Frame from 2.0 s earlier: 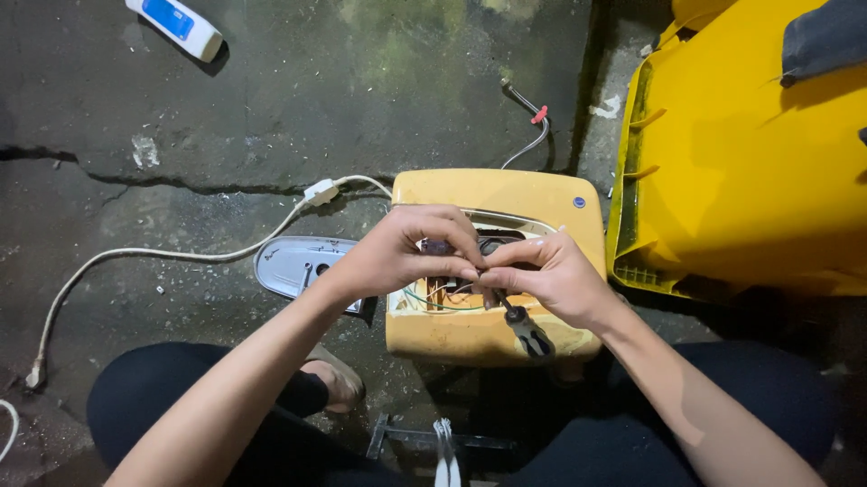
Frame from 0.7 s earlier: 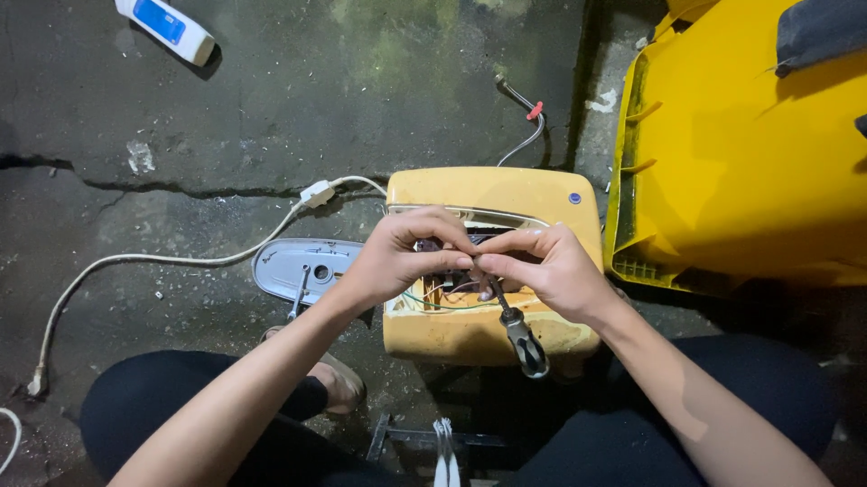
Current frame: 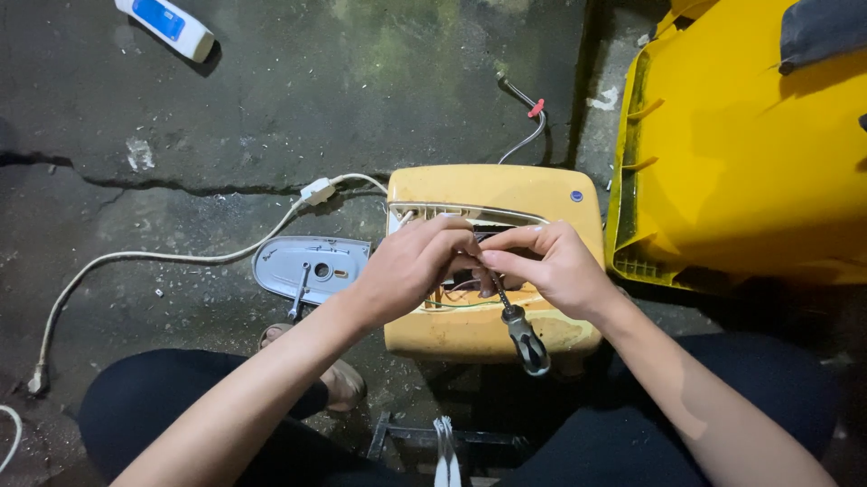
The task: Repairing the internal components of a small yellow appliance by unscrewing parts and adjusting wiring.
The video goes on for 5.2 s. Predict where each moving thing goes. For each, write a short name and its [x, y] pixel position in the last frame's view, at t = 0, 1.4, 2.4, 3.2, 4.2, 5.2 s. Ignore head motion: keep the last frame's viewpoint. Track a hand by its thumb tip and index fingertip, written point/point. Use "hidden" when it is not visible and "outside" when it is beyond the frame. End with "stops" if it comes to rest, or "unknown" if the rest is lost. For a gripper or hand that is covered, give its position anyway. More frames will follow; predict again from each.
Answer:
left hand: [473, 257]/[471, 241] [475, 259]/[477, 240] [476, 265]/[477, 256] [469, 261]/[469, 253] [484, 271]/[480, 249] [462, 257]/[456, 236]

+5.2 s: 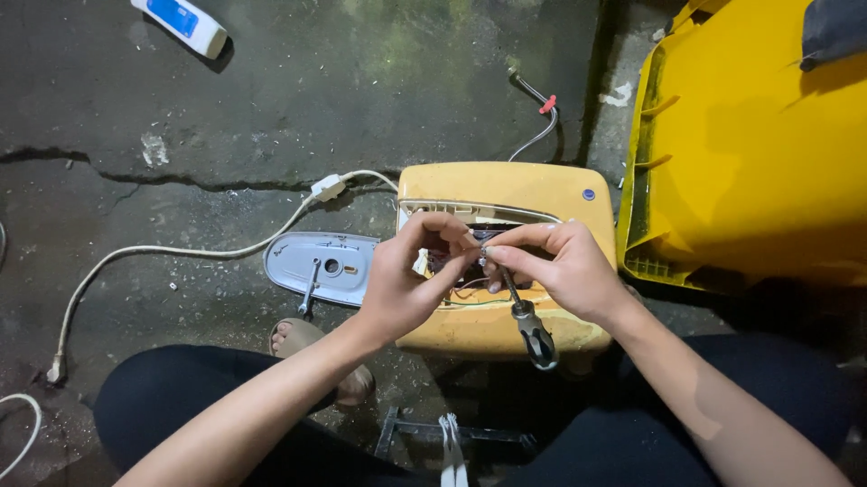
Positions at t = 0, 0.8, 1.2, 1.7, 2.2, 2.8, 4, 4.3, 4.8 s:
small silver screw with washer: [484, 253] [485, 250] [483, 254] [483, 252] [482, 257] [482, 248] [463, 222] [476, 238] [491, 250]
left hand: [475, 254]/[469, 234] [467, 244]/[464, 229] [470, 251]/[469, 233] [470, 248]/[473, 237] [466, 250]/[474, 249] [470, 246]/[465, 233] [454, 214]/[471, 220] [471, 227]/[483, 231] [482, 252]/[491, 235]
right hand: [500, 253]/[487, 246] [500, 253]/[486, 247] [502, 254]/[487, 248] [500, 253]/[487, 247] [497, 251]/[484, 245] [495, 256]/[491, 237] [511, 233]/[504, 228] [482, 244]/[492, 236] [485, 258]/[498, 243]

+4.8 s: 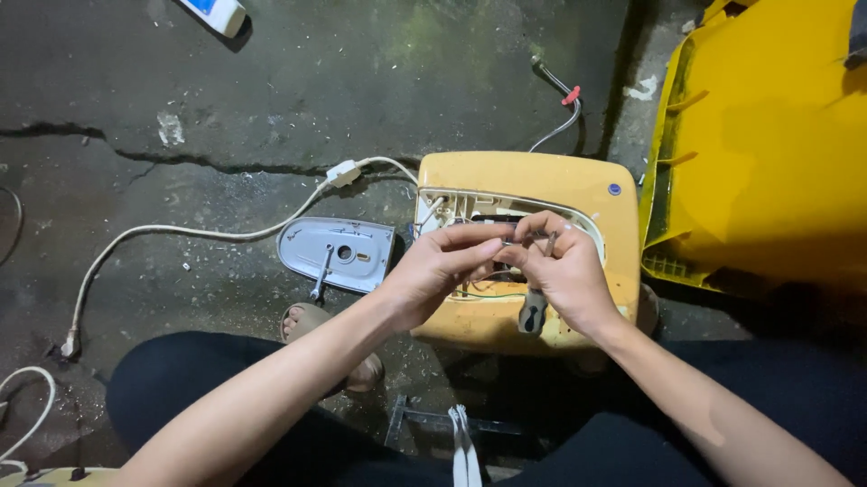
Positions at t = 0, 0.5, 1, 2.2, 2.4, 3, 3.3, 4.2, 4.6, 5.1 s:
small silver screw with washer: [508, 243] [508, 246] [489, 220] [493, 209] [491, 212] [500, 216] [499, 217] hidden hidden hidden
left hand: [499, 246]/[508, 228] [501, 255]/[508, 234] [483, 222]/[490, 211] [479, 208]/[492, 207] [481, 208]/[492, 202] [494, 224]/[497, 215] [496, 226]/[498, 218] [492, 232]/[504, 223] [500, 231]/[512, 222] [500, 239]/[523, 229]
right hand: [501, 252]/[514, 237] [497, 254]/[511, 239] [506, 221]/[514, 223] [542, 191]/[514, 211] [503, 218]/[509, 215] [492, 232]/[504, 218] [492, 234]/[503, 221] [488, 241]/[496, 222] [500, 244]/[511, 221] [498, 251]/[509, 234]

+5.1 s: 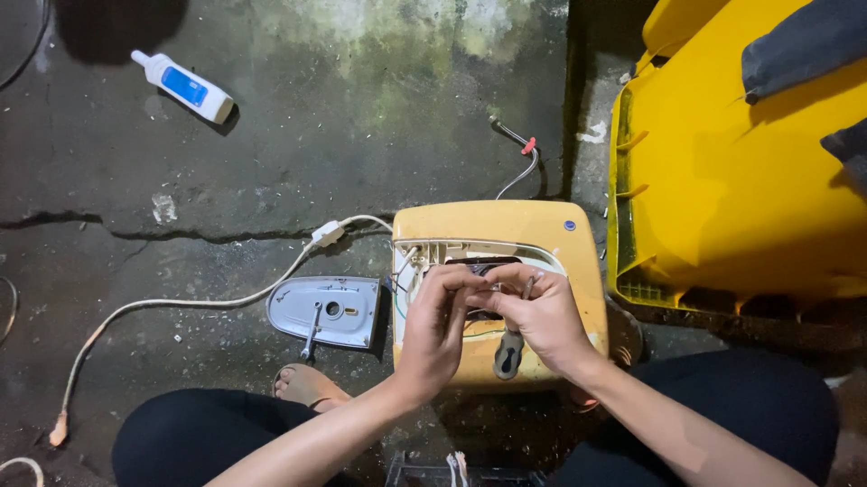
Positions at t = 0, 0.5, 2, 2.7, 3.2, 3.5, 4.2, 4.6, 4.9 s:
screwdriver with grey and black handle: [512, 338] [520, 321] [519, 332] [523, 327] [518, 328] [518, 326] [519, 330] [520, 340] [529, 357]
left hand: [466, 289]/[484, 278] [462, 284]/[467, 278] [471, 284]/[475, 276] [467, 285]/[475, 278] [464, 281]/[475, 269] [467, 282]/[475, 272] [460, 287]/[465, 282] [465, 279]/[462, 256] [472, 282]/[468, 258]
right hand: [467, 299]/[476, 283] [479, 286]/[481, 269] [482, 285]/[473, 279] [481, 285]/[475, 281] [480, 280]/[475, 280] [479, 282]/[475, 278] [474, 288]/[471, 287] [463, 315]/[465, 278] [474, 324]/[461, 290]

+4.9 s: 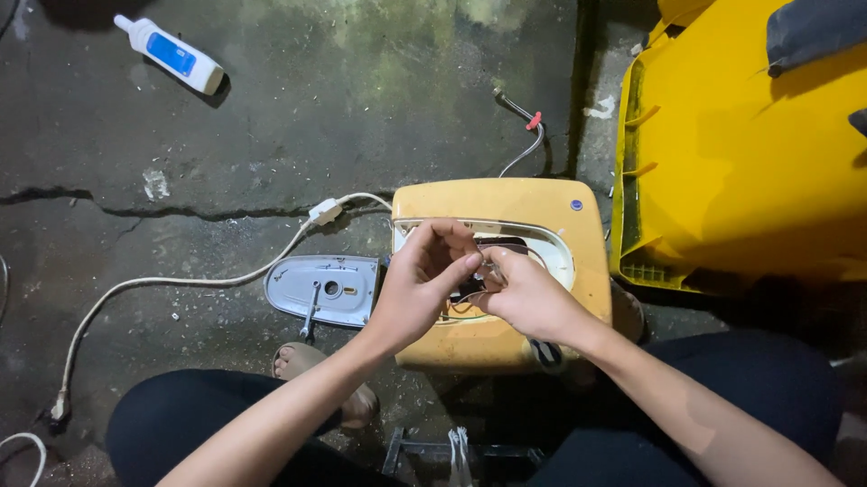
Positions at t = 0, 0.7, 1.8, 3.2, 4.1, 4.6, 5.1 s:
screwdriver with grey and black handle: [534, 338] [547, 346] [559, 357] [499, 270] [588, 202] stops
small silver screw with washer: [485, 261] [486, 263] hidden [501, 230] [588, 176] [567, 179] [567, 176]
left hand: [477, 261]/[473, 236] [481, 264]/[477, 243] [476, 265]/[476, 251] [503, 242]/[501, 241] [499, 260]/[496, 257] [504, 254]/[501, 249] [512, 251]/[505, 252]
right hand: [477, 305]/[465, 269] [478, 304]/[475, 283] [482, 295]/[484, 262] [508, 281]/[504, 198] [594, 180]/[581, 194] [598, 176]/[584, 193] [598, 172]/[580, 189]

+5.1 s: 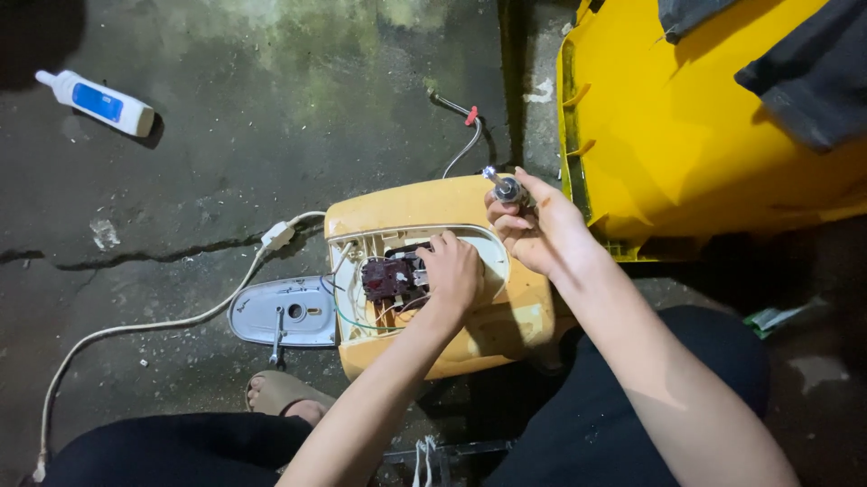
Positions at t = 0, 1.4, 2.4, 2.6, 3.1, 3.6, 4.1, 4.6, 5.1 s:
screwdriver with grey and black handle: [509, 191] [547, 205] [536, 241] [536, 239] [534, 239] [462, 269] [360, 268] [388, 295] [403, 302]
small silver screw with washer: [488, 172] [522, 208] [465, 270] [465, 266] [463, 263] [423, 267] [406, 267] [387, 268] [411, 282]
left hand: [463, 250]/[458, 251] [455, 271]/[455, 277] [454, 276]/[457, 271] [453, 277]/[455, 268] [436, 307]/[432, 298] [478, 288]/[472, 238] [390, 277]/[399, 268] [406, 301]/[414, 293] [419, 313]/[421, 308]
right hand: [516, 164]/[503, 183] [556, 177]/[551, 201] [583, 199]/[586, 218] [583, 201]/[585, 219] [578, 202]/[570, 220] [486, 235]/[471, 258] [470, 277]/[470, 274] [469, 285]/[472, 299] [459, 306]/[468, 310]

